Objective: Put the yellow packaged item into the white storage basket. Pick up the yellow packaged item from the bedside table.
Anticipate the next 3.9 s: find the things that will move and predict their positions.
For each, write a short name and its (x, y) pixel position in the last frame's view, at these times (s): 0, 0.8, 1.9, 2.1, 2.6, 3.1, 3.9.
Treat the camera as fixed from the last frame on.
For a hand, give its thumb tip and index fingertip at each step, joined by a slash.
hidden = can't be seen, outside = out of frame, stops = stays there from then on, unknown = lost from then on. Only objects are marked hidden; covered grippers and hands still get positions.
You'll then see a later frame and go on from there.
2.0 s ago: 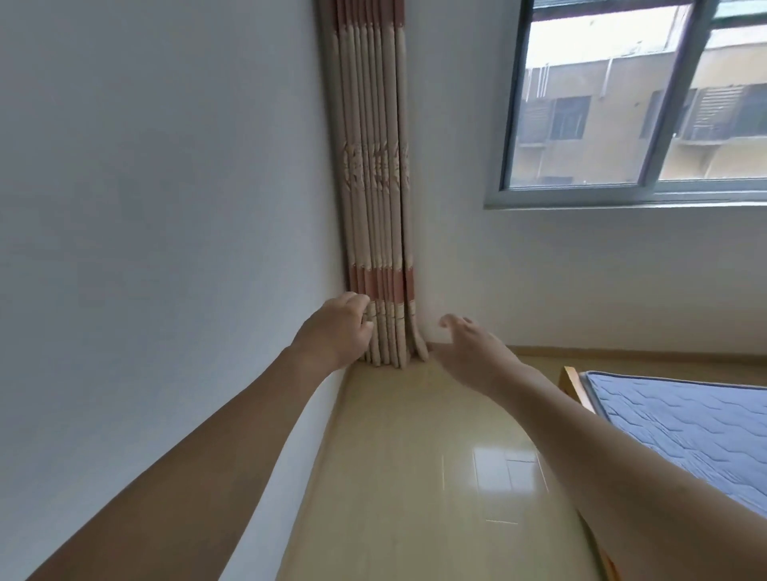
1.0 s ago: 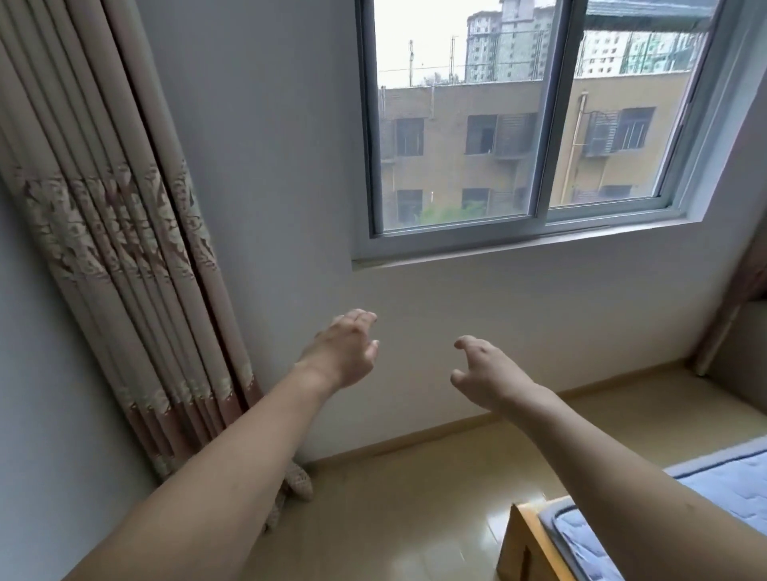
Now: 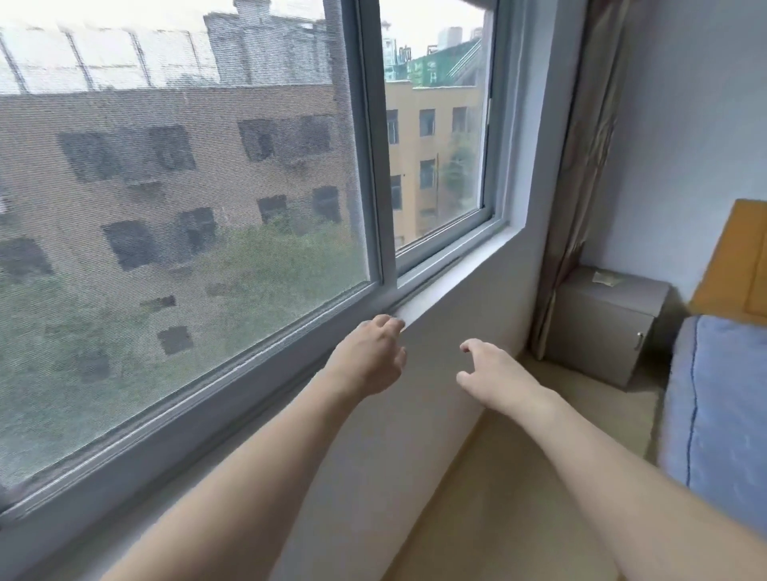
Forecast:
yellow patterned sachet in clear wrapper: (603, 278) (603, 278) (603, 278) (603, 278) (603, 278) (603, 284) (664, 208)
yellow patterned sachet in clear wrapper: (612, 280) (612, 280) (612, 280) (612, 280) (612, 280) (613, 280) (693, 210)
left hand: (404, 347)/(401, 323) (558, 240)/(559, 238) (613, 213)/(608, 215) (611, 216)/(603, 221) (617, 268)/(597, 275) (605, 281)/(594, 281) (660, 203)/(661, 204)
right hand: (463, 372)/(463, 347) (597, 252)/(604, 244) (652, 212)/(657, 210) (652, 215)/(652, 214) (627, 267)/(629, 262) (617, 281)/(613, 279) (702, 210)/(702, 211)

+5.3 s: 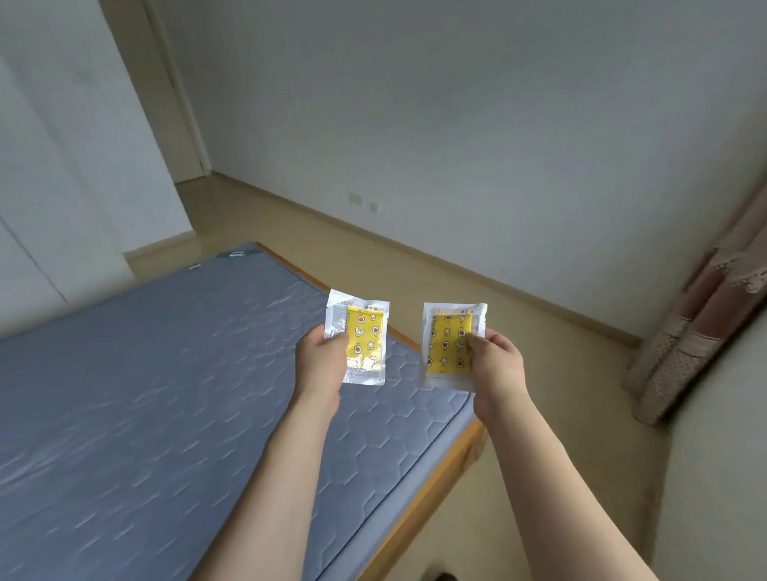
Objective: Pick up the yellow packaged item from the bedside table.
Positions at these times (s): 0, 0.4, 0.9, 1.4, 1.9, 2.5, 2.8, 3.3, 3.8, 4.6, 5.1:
yellow patterned sachet in clear wrapper: (360, 339) (508, 230) (561, 177) (512, 152) (466, 134) (407, 120) (363, 121) (315, 114) (267, 107) (156, 119) (83, 121)
yellow patterned sachet in clear wrapper: (452, 344) (575, 243) (607, 184) (543, 152) (491, 129) (425, 117) (379, 118) (329, 114) (276, 108) (168, 115) (86, 118)
left hand: (344, 339)/(358, 327) (496, 228)/(506, 227) (554, 176)/(561, 173) (507, 151)/(512, 147) (463, 132)/(466, 130) (406, 116)/(406, 113) (363, 117)/(361, 115) (314, 112)/(314, 107) (265, 104)/(267, 102) (156, 117)/(154, 115) (80, 117)/(80, 117)
right hand: (469, 337)/(463, 331) (594, 239)/(585, 230) (623, 182)/(617, 176) (555, 149)/(547, 145) (499, 126)/(494, 121) (432, 113)/(426, 111) (384, 115)/(380, 113) (334, 110)/(329, 109) (280, 105)/(277, 104) (172, 112)/(167, 112) (88, 117)/(84, 113)

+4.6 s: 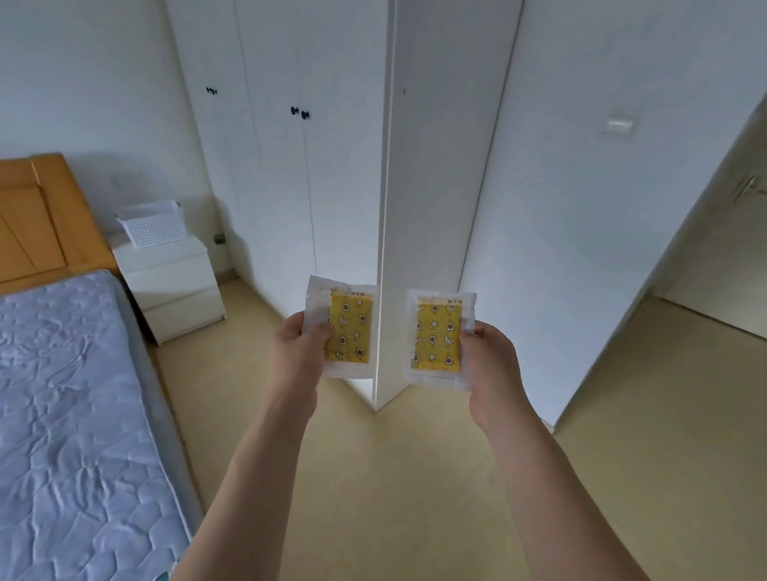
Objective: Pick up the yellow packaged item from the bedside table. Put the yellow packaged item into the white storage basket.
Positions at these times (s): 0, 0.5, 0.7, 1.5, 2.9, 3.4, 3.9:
yellow patterned sachet in clear wrapper: (345, 327) (293, 217) (245, 212) (154, 157) (129, 171) (140, 219) (141, 226)
yellow patterned sachet in clear wrapper: (439, 337) (335, 213) (291, 201) (190, 154) (155, 176) (155, 216) (154, 224)
left hand: (325, 328)/(336, 316) (279, 211)/(288, 210) (233, 210)/(241, 207) (146, 156)/(147, 152) (120, 171)/(120, 167) (134, 219)/(139, 218) (139, 226)/(140, 226)
right hand: (466, 337)/(444, 328) (350, 213)/(340, 203) (303, 200)/(294, 192) (200, 152)/(192, 148) (160, 174)/(156, 174) (161, 215)/(156, 216) (160, 222)/(158, 224)

